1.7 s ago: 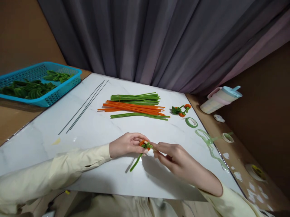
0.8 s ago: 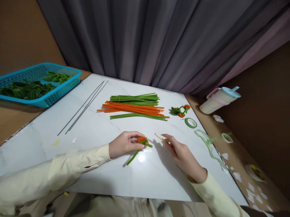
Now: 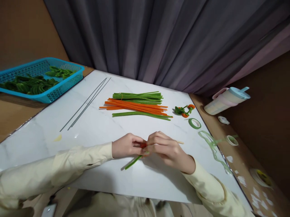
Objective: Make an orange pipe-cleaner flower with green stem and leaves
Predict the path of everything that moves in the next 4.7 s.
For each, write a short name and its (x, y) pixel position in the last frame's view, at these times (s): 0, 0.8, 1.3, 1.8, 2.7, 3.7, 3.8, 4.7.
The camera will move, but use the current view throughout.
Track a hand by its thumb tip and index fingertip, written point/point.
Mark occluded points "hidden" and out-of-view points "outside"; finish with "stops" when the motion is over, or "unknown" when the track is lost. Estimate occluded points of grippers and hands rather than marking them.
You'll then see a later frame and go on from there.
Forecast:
orange pipe-cleaner flower with green stem: (143, 146) (146, 148) (145, 147) (148, 147) (146, 147) (146, 145) (146, 145) (149, 147)
left hand: (148, 155)/(149, 153) (149, 154)/(152, 146) (149, 145)/(151, 144) (150, 145)/(151, 145) (148, 142)/(151, 141) (147, 144)/(151, 141) (147, 145)/(151, 141) (145, 150)/(154, 142)
right hand: (152, 148)/(145, 154) (155, 145)/(156, 153) (151, 149)/(149, 139) (155, 140)/(153, 146) (146, 151)/(142, 137) (150, 148)/(153, 148) (150, 149)/(154, 148) (154, 144)/(154, 152)

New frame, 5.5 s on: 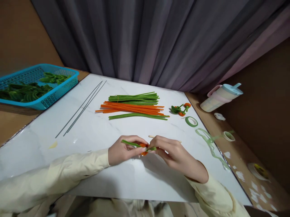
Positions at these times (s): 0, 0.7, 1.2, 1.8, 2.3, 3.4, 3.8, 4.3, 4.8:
orange pipe-cleaner flower with green stem: (145, 149) (145, 149) (145, 148) (145, 148) (144, 150) (142, 153) (140, 140) (142, 143) (143, 146)
left hand: (145, 148)/(148, 146) (144, 151)/(148, 146) (145, 146)/(146, 145) (146, 145)/(145, 145) (146, 146)/(147, 147) (146, 149)/(145, 153) (143, 136)/(142, 139) (141, 143)/(144, 145) (142, 145)/(145, 147)
right hand: (155, 147)/(150, 153) (152, 148)/(155, 156) (151, 145)/(151, 152) (154, 149)/(153, 153) (150, 148)/(151, 153) (152, 158)/(149, 160) (155, 137)/(152, 140) (149, 139)/(149, 147) (149, 144)/(152, 152)

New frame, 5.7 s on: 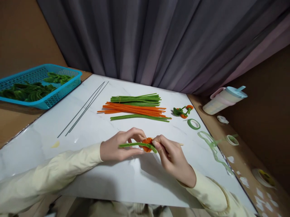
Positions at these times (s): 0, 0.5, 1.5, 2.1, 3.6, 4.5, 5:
orange pipe-cleaner flower with green stem: (147, 145) (151, 144) (152, 140) (151, 140) (144, 143) (140, 146) (141, 143)
left hand: (142, 149)/(145, 140) (143, 148)/(148, 152) (154, 145)/(150, 146) (148, 142)/(151, 142) (146, 141)/(142, 143) (145, 138)/(144, 142) (143, 143)/(148, 138)
right hand: (155, 143)/(154, 151) (158, 146)/(155, 152) (158, 139)/(157, 144) (156, 141)/(153, 145) (148, 141)/(147, 146) (150, 145)/(144, 142) (147, 147)/(144, 144)

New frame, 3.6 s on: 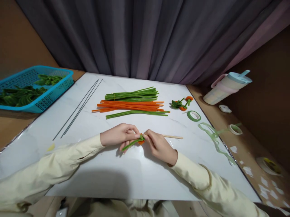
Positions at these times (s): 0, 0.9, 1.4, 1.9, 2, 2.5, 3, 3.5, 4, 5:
left hand: (142, 137)/(138, 140) (140, 134)/(141, 138) (138, 139)/(144, 134) (138, 136)/(144, 134) (138, 136)/(143, 132) (138, 136)/(144, 131) (140, 137)/(145, 133) (133, 142)/(139, 139) (139, 142)/(139, 141) (135, 140)/(135, 142)
right hand: (145, 137)/(144, 142) (146, 141)/(141, 138) (144, 143)/(140, 140) (146, 144)/(141, 141) (147, 139)/(142, 137) (148, 142)/(141, 136) (147, 147)/(140, 139) (147, 146)/(142, 139) (148, 144)/(145, 139) (145, 149)/(140, 143)

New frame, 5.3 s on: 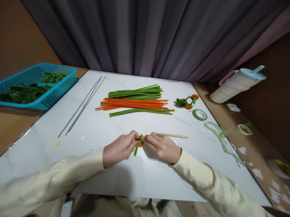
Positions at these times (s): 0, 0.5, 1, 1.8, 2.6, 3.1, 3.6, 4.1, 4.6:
orange pipe-cleaner flower with green stem: (140, 141) (141, 143) (142, 144) (143, 138) (143, 139) (141, 140) (140, 148) (139, 144) (139, 145)
left hand: (138, 140)/(138, 143) (139, 143)/(139, 145) (140, 143)/(141, 144) (140, 137)/(140, 140) (140, 139)/(141, 140) (140, 138)/(139, 143) (136, 148)/(137, 148) (136, 144)/(137, 146) (136, 142)/(136, 146)
right hand: (147, 144)/(143, 142) (145, 137)/(146, 140) (146, 140)/(146, 146) (150, 139)/(148, 145) (149, 139)/(147, 144) (149, 140)/(146, 145) (148, 146)/(144, 149) (146, 134)/(147, 141) (145, 144)/(141, 138)

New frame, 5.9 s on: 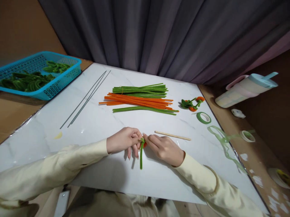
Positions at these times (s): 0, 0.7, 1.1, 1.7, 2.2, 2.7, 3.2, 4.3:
left hand: (145, 140)/(142, 142) (143, 141)/(143, 142) (142, 140)/(143, 142) (140, 145)/(148, 142) (142, 144)/(140, 150) (142, 144)/(143, 146) (142, 143)/(142, 147) (142, 144)/(144, 139)
right hand: (149, 142)/(144, 137) (147, 144)/(147, 147) (148, 142)/(144, 141) (146, 156)/(154, 160) (142, 148)/(147, 150) (148, 141)/(150, 150) (149, 143)/(149, 147) (146, 146)/(146, 140)

